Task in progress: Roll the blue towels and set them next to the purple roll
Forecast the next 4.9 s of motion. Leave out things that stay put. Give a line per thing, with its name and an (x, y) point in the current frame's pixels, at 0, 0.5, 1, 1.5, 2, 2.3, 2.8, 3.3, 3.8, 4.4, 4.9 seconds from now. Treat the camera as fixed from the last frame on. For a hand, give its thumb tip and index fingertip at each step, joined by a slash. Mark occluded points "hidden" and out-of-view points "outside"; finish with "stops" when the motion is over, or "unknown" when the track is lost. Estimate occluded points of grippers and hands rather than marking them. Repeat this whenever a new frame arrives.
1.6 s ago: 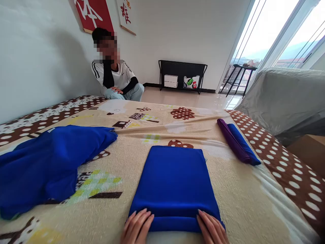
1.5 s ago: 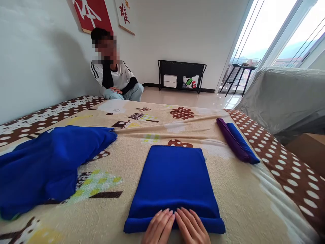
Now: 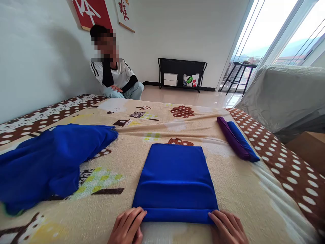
blue towel: (176, 183) (175, 186) (175, 186) (175, 185) (176, 184) (176, 184) (176, 182) (175, 181) (174, 197) stops
left hand: (136, 224)/(147, 214) (128, 224)/(139, 215) (171, 221)/(181, 210) (161, 216)/(171, 201) (152, 206)/(160, 192) (157, 199)/(159, 182) unknown
right hand: (219, 222)/(210, 215) (221, 225)/(212, 222) (194, 217)/(184, 207) (192, 215)/(186, 199) (201, 208)/(198, 192) (198, 199)/(199, 183) unknown

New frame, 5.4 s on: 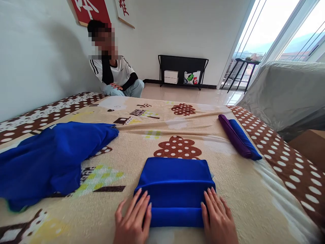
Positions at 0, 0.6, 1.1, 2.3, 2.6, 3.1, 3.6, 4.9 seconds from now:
blue towel: (176, 192) (176, 192) (176, 193) (176, 187) (175, 185) stops
left hand: (149, 208)/(154, 195) (164, 205)/(171, 190) (136, 204)/(141, 190) (144, 198)/(146, 189) (169, 198)/(171, 185) (166, 193)/(167, 180) (162, 184)/(163, 172) (163, 172)/(162, 160)
right hand: (201, 207)/(203, 192) (189, 206)/(186, 190) (217, 209)/(215, 192) (201, 199)/(206, 185) (185, 199)/(186, 184) (192, 191)/(192, 179) (195, 184)/(197, 173) (195, 175)/(197, 165)

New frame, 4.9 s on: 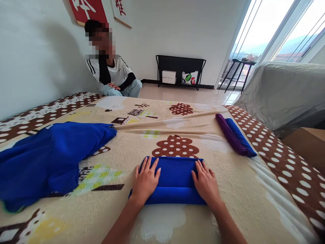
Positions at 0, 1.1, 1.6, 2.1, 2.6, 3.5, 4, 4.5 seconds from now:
blue towel: (174, 181) (174, 180) (173, 179) (173, 189) (172, 185) (172, 182) (172, 183) (172, 191)
left hand: (160, 169)/(160, 158) (164, 165)/(164, 156) (140, 208)/(150, 193) (138, 202)/(148, 198) (165, 201)/(169, 185) (172, 183)/(174, 171) (139, 200)/(147, 188) (135, 197)/(145, 191)
right hand: (192, 172)/(194, 162) (192, 167)/(196, 157) (207, 207)/(199, 192) (208, 206)/(199, 200) (190, 202)/(183, 185) (176, 186)/(175, 174) (206, 200)/(201, 187) (209, 197)/(201, 192)

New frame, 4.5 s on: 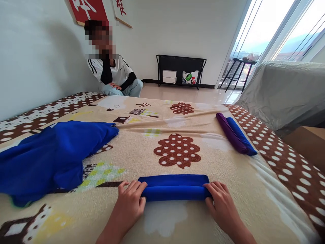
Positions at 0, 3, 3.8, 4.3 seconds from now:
blue towel: (174, 188) hidden (252, 103) (236, 127)
left hand: (138, 193)/(147, 188) (191, 236)/(194, 206) (189, 214)/(194, 205) (172, 199)/(174, 190)

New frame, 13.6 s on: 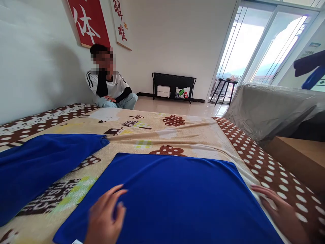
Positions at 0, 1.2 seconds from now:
left hand: (122, 201)/(126, 181) (167, 163)/(166, 155)
right hand: (256, 197)/(246, 191) (193, 164)/(194, 157)

